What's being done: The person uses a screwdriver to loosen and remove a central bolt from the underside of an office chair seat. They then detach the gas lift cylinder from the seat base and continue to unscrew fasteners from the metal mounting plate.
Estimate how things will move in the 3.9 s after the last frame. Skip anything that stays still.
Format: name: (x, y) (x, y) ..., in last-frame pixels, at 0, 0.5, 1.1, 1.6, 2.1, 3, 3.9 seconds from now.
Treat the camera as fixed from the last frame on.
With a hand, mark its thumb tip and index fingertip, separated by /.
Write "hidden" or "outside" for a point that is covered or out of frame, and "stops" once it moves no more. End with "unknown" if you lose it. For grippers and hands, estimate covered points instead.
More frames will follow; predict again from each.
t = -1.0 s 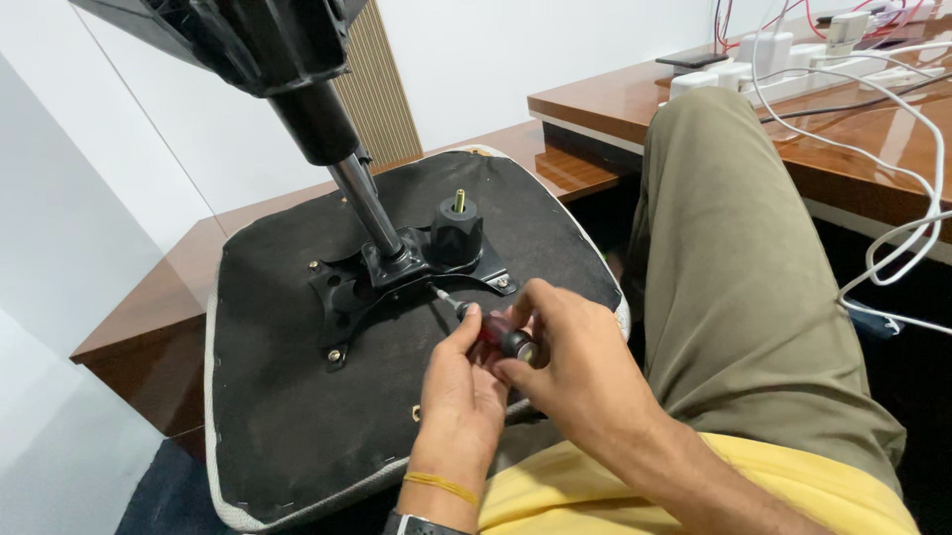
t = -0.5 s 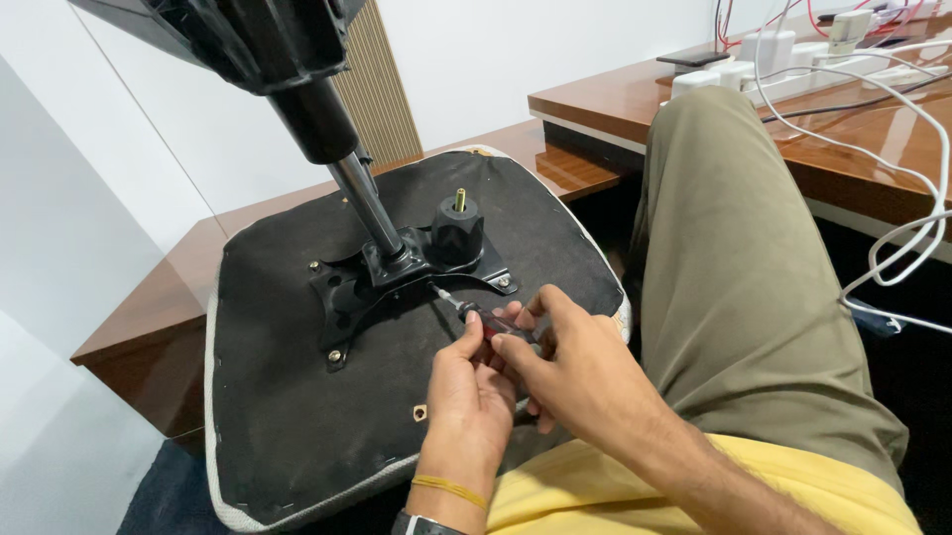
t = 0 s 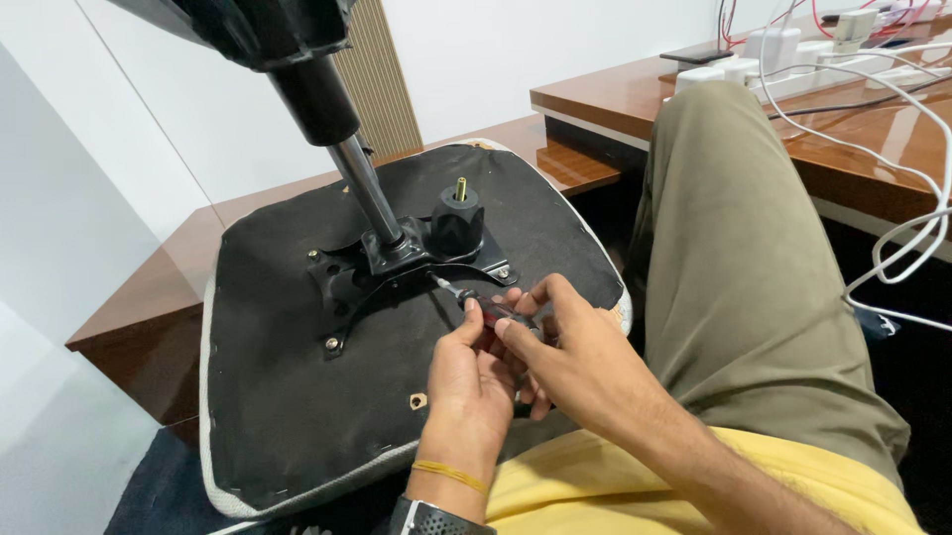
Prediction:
red and black screwdriver: (491, 314) (490, 311) (487, 333) stops
right hand: (497, 321)/(522, 320) (501, 330)/(530, 327) (499, 337)/(517, 351) (522, 327)/(523, 348) (515, 333)/(533, 339) (504, 350)/(524, 347) (511, 343)/(532, 337)

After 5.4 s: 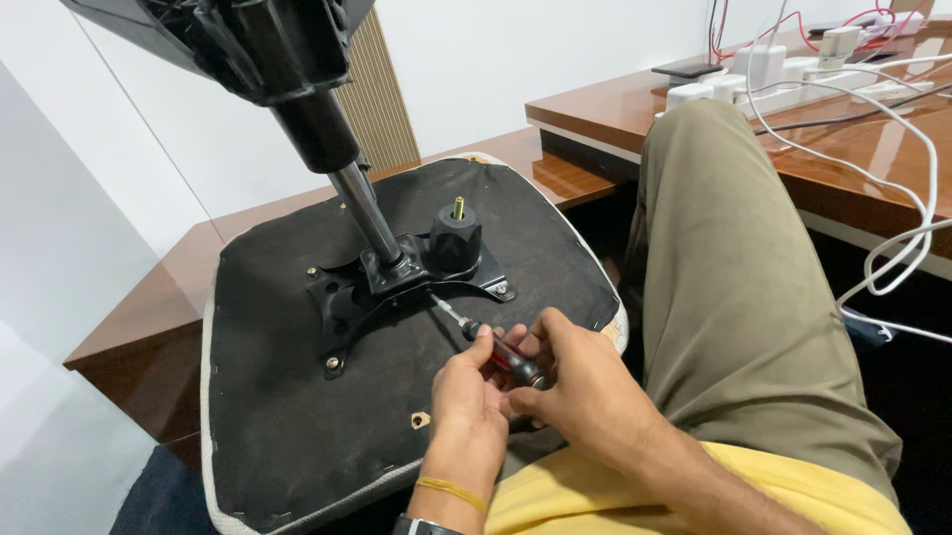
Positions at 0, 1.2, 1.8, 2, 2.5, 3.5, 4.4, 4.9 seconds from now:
red and black screwdriver: (491, 345) (493, 340) (494, 345) (492, 340) (494, 340) (492, 340) (484, 352) (448, 352)
left hand: (482, 328)/(496, 332) (488, 326)/(503, 329) (487, 334)/(502, 338) (485, 326)/(506, 330) (484, 324)/(502, 329) (484, 329)/(506, 334) (469, 331)/(486, 335) (453, 320)/(450, 340)
right hand: (504, 392)/(534, 358) (506, 373)/(534, 344) (510, 372)/(531, 373) (524, 351)/(526, 357) (510, 370)/(533, 344) (511, 379)/(536, 371) (528, 441)/(546, 375) (674, 506)/(714, 489)

